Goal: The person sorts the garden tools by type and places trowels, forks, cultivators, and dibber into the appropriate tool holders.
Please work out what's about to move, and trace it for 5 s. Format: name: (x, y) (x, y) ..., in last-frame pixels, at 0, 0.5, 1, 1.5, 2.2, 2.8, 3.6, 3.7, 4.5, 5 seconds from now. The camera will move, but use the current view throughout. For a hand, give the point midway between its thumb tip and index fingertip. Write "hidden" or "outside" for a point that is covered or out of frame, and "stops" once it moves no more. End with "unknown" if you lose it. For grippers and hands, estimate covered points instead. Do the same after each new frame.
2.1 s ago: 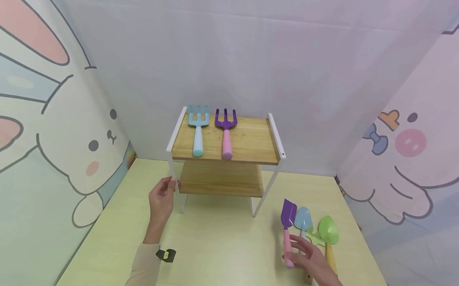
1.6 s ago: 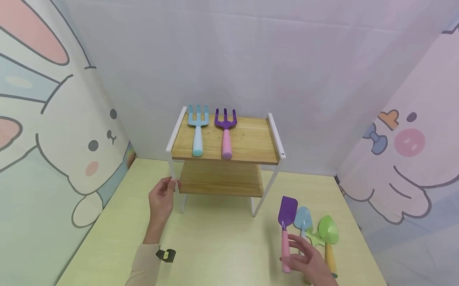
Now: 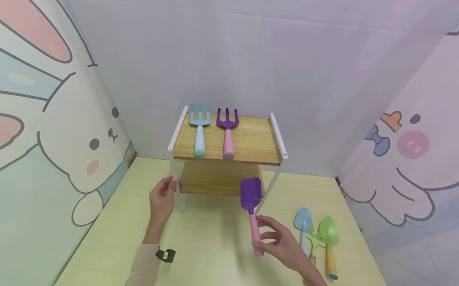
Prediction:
purple shovel with pink handle: (252, 214) (246, 205) (239, 195) (233, 185) (224, 174) (215, 168) (207, 168) stops
right hand: (257, 235) (249, 226) (241, 215) (234, 201) (224, 188) (213, 182) (204, 178) (202, 178) (197, 178) (201, 175)

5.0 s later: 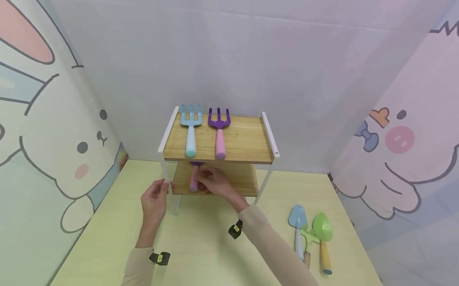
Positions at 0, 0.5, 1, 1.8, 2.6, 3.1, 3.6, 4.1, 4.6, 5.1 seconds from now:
right hand: (194, 176) (204, 179) (210, 185) (226, 191) (240, 203) (252, 209) (265, 213) (275, 219) (285, 228) (293, 236)

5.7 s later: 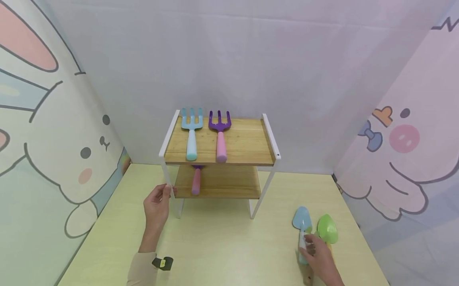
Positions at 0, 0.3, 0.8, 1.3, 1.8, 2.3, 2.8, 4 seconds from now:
light blue trowel: (302, 230) (300, 230) (298, 231) (295, 230) (291, 233) (293, 231) (291, 227) (275, 223)
right hand: (304, 246) (302, 248) (299, 248) (296, 247) (294, 247) (296, 245) (293, 243) (280, 242)

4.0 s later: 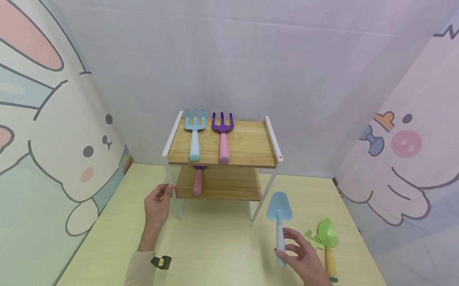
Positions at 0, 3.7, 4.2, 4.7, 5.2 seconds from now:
light blue trowel: (279, 225) (225, 175) (225, 173) stops
right hand: (281, 245) (223, 187) (223, 183) stops

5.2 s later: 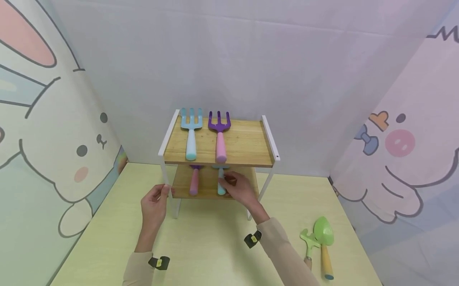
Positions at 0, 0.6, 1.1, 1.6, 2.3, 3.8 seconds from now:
right hand: (220, 179) (226, 183) (232, 190) (239, 200) (248, 211) (282, 235)

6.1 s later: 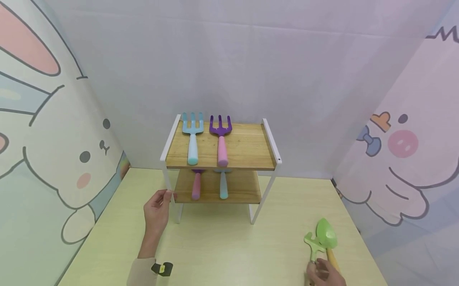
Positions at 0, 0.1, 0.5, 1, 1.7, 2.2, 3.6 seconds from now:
green rake with wooden handle: (313, 261) (312, 261) (310, 259) (306, 256) (298, 246) (288, 238) (277, 224)
right hand: (313, 270) (313, 269) (312, 269) (308, 265) (301, 257) (290, 248) (279, 235)

